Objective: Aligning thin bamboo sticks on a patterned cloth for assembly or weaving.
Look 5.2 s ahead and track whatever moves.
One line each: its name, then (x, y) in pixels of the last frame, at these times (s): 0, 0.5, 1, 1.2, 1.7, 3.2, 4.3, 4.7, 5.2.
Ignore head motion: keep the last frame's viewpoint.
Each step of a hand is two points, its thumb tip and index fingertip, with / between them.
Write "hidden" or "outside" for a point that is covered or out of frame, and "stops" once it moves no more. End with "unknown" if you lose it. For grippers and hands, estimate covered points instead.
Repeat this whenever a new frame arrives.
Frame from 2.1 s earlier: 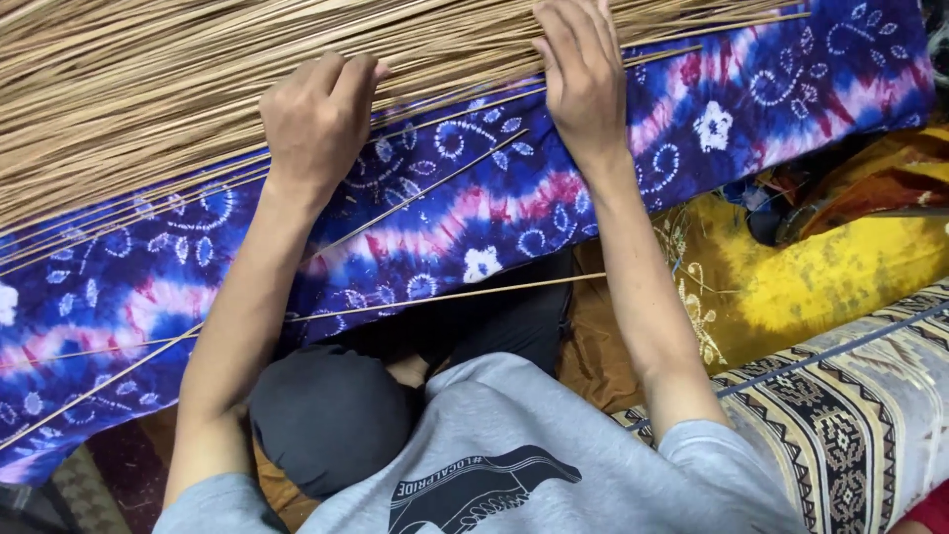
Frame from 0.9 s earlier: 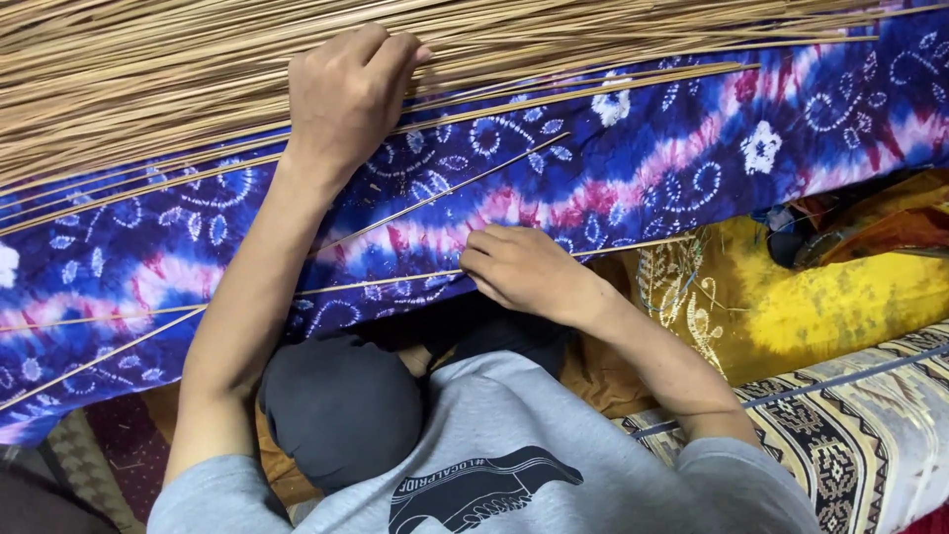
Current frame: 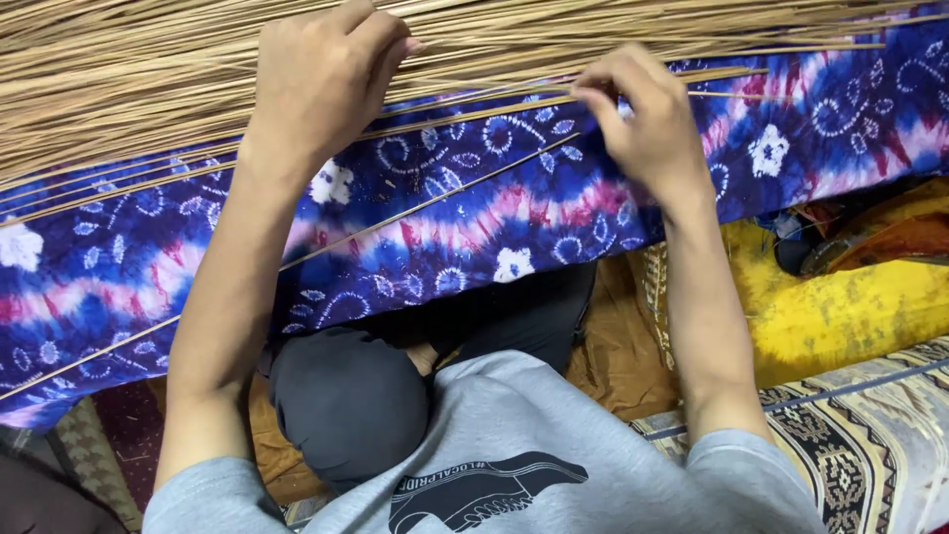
long thin bamboo stick: hidden hidden (387, 132) (328, 203) (309, 265) (212, 302) (211, 289) stops
left hand: (411, 31)/(388, 40) (386, 33)/(370, 35) (382, 151)/(378, 131) (421, 180)/(419, 157) (412, 207)/(402, 209) (432, 184)/(431, 188) (430, 145)/(416, 149) (424, 156)/(412, 156) (426, 164)/(413, 163)
right hand: (579, 90)/(580, 84) (559, 22)/(577, 8) (545, 83)/(531, 93) (461, 142)/(467, 129) (490, 133)/(503, 118) (461, 162)/(459, 160) (459, 87)/(461, 107) (439, 135)/(443, 134) (453, 128)/(456, 137)

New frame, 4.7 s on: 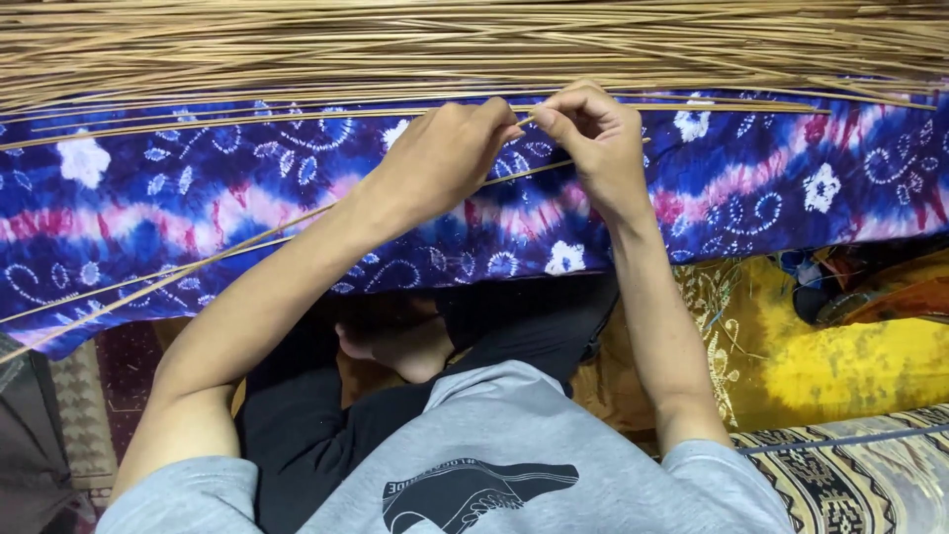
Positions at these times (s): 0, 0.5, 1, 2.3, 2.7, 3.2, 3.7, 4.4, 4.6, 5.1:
long thin bamboo stick: (289, 225) (285, 228) (318, 193) (410, 142) (465, 115) (488, 131) (481, 120) (477, 125) (473, 127) (480, 135)
left hand: (518, 131)/(501, 131) (521, 138)/(503, 137) (488, 165)/(487, 174) (465, 142)/(475, 144) (442, 112)/(443, 119) (465, 133)/(464, 131) (466, 124)/(448, 128) (463, 129)/(454, 130) (468, 131)/(452, 132) (471, 140)/(455, 139)
right hand: (536, 113)/(539, 113) (553, 107)/(550, 118) (548, 147)/(531, 145) (552, 140)/(548, 137) (576, 107)/(565, 107) (520, 129)/(522, 122) (541, 117)/(541, 115) (526, 121)/(533, 116) (525, 122)/(525, 116) (492, 137)/(497, 128)

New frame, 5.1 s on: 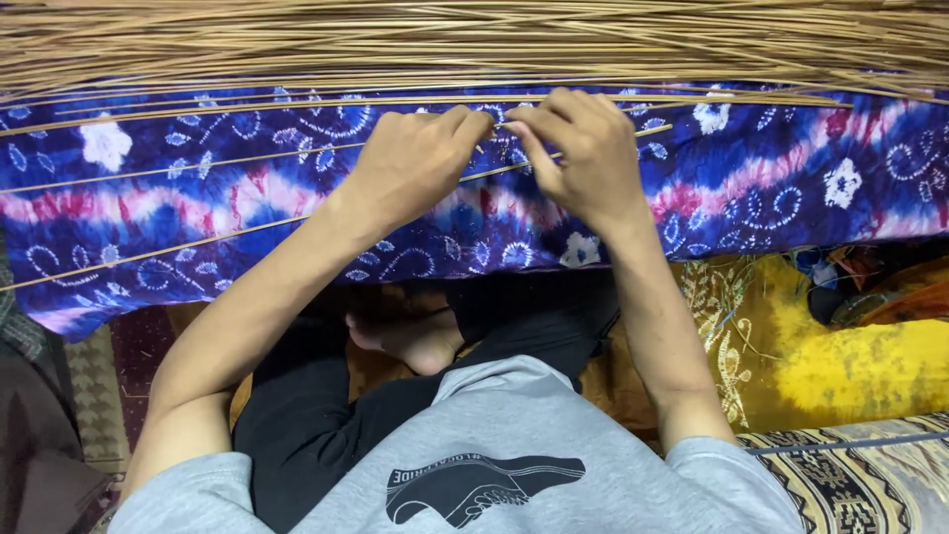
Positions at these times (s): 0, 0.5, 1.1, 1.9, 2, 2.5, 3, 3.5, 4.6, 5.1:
long thin bamboo stick: (495, 125) (490, 118) (489, 112) (481, 115) (478, 110) (480, 113) (480, 116) (511, 133) (556, 137) (560, 132)
left hand: (486, 130)/(470, 129) (471, 120)/(466, 120) (476, 118)/(466, 116) (462, 116)/(454, 127) (461, 116)/(451, 121) (464, 118)/(456, 124) (452, 117)/(438, 118) (430, 133)/(424, 135) (354, 155)/(367, 152) (354, 161)/(364, 159)
right hand: (508, 127)/(512, 117) (512, 115)/(509, 109) (519, 107)/(518, 98) (489, 117)/(487, 106) (511, 103)/(505, 98) (504, 109)/(503, 103) (504, 120)/(500, 111) (468, 138)/(465, 128) (434, 145)/(432, 144) (420, 148)/(410, 150)

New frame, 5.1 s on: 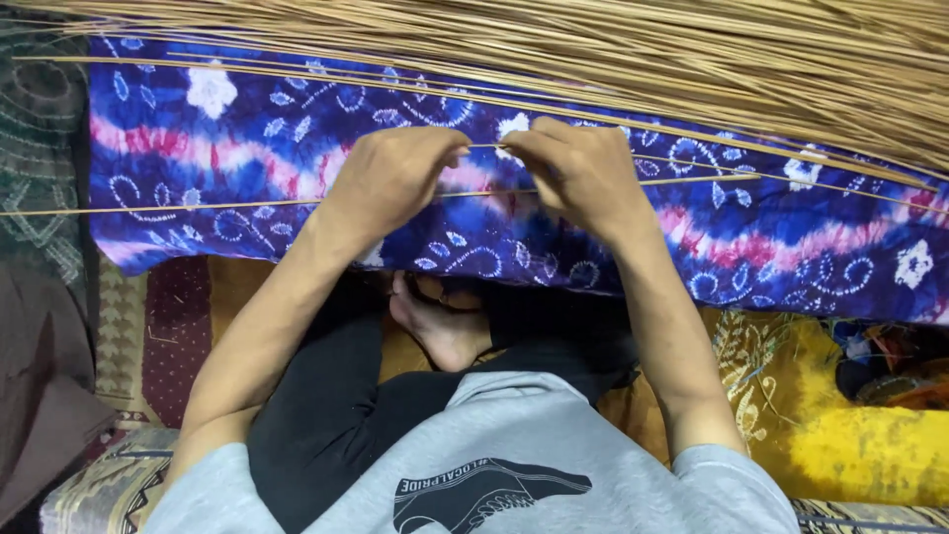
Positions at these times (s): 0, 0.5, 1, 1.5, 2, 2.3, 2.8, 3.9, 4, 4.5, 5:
long thin bamboo stick: (439, 196) (439, 196) (439, 196) (439, 196) (439, 196) (439, 196) (481, 175) (536, 175) (544, 171) (554, 172) (541, 179)
long thin bamboo stick: (667, 160) (664, 149) (644, 158) (578, 138) (550, 154) (518, 149) (506, 155) (530, 171) (538, 167) (548, 170) (535, 179)
left hand: (453, 149)/(463, 148) (405, 127)/(413, 122) (472, 151)/(476, 128) (425, 144)/(444, 126) (457, 153)/(452, 149) (450, 157)/(485, 134) (456, 151)/(458, 157) (483, 178)/(439, 173) (470, 150)/(425, 175) (494, 166)/(445, 190) (518, 191)/(489, 204)
right hand: (520, 149)/(508, 148) (521, 133)/(509, 137) (517, 143)/(500, 135) (541, 147)/(542, 131) (602, 185)/(603, 156) (604, 197)/(615, 163) (659, 179)/(664, 167) (644, 179)/(646, 181) (642, 178)/(655, 172) stops

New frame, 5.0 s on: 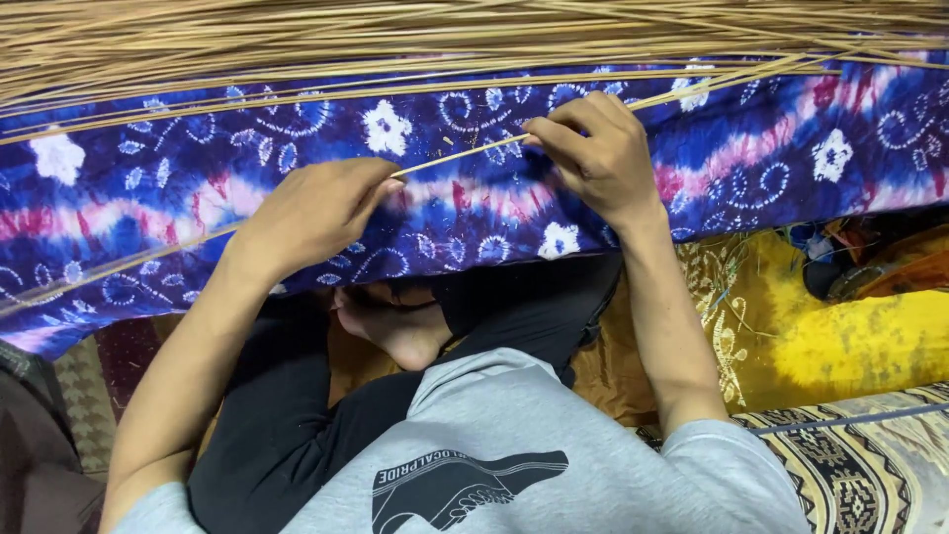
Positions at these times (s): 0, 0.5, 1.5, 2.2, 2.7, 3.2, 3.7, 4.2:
long thin bamboo stick: (423, 166) (412, 158) (424, 185) (402, 188) stops
long thin bamboo stick: (423, 166) (412, 158) (424, 185) (402, 188) stops
left hand: (396, 186)/(374, 206) (357, 172)/(305, 206) (407, 185)/(399, 189) (403, 85)/(395, 88) (362, 47)/(379, 48) (410, 75)/(394, 78) (373, 70)/(393, 65) (383, 39)/(383, 36)
right hand: (526, 140)/(529, 124) (557, 133)/(560, 123) (570, 159)/(574, 155) (547, 78)/(548, 77) (561, 70)/(557, 61) (524, 75)/(538, 67) (546, 53)/(544, 59) (535, 30)/(534, 34)

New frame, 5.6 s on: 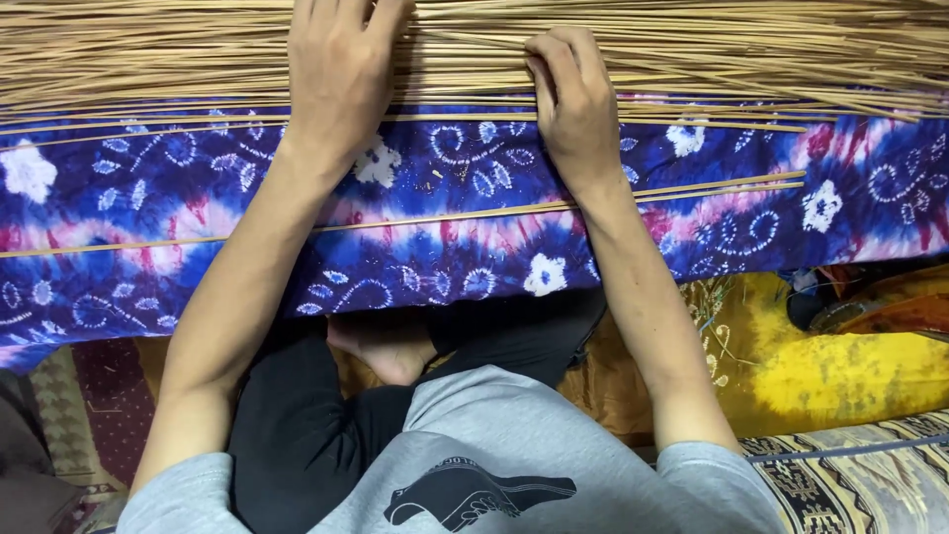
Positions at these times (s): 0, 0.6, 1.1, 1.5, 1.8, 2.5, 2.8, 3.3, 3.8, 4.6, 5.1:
long thin bamboo stick: hidden hidden (442, 82) (436, 154) (337, 205) (318, 296) (357, 281) (322, 275) (287, 290) (201, 364) (162, 376)
left hand: outside (426, 41)/(398, 40) (421, 57)/(410, 57) (405, 174)/(456, 139) (417, 201)/(438, 170) (429, 234)/(472, 183) (466, 209)/(487, 182) (435, 210)/(437, 233) (440, 180)/(458, 191) (432, 212)/(429, 219) (407, 218)/(404, 223)
right hand: (530, 56)/(531, 46) (556, 44)/(550, 47) (526, 72)/(532, 77) (479, 135)/(480, 143) (484, 158)/(489, 162) (501, 169)/(528, 135) (503, 155)/(526, 126) (505, 150)/(519, 126) (552, 107)/(528, 90) (466, 198)/(446, 192) (436, 197)/(421, 195)

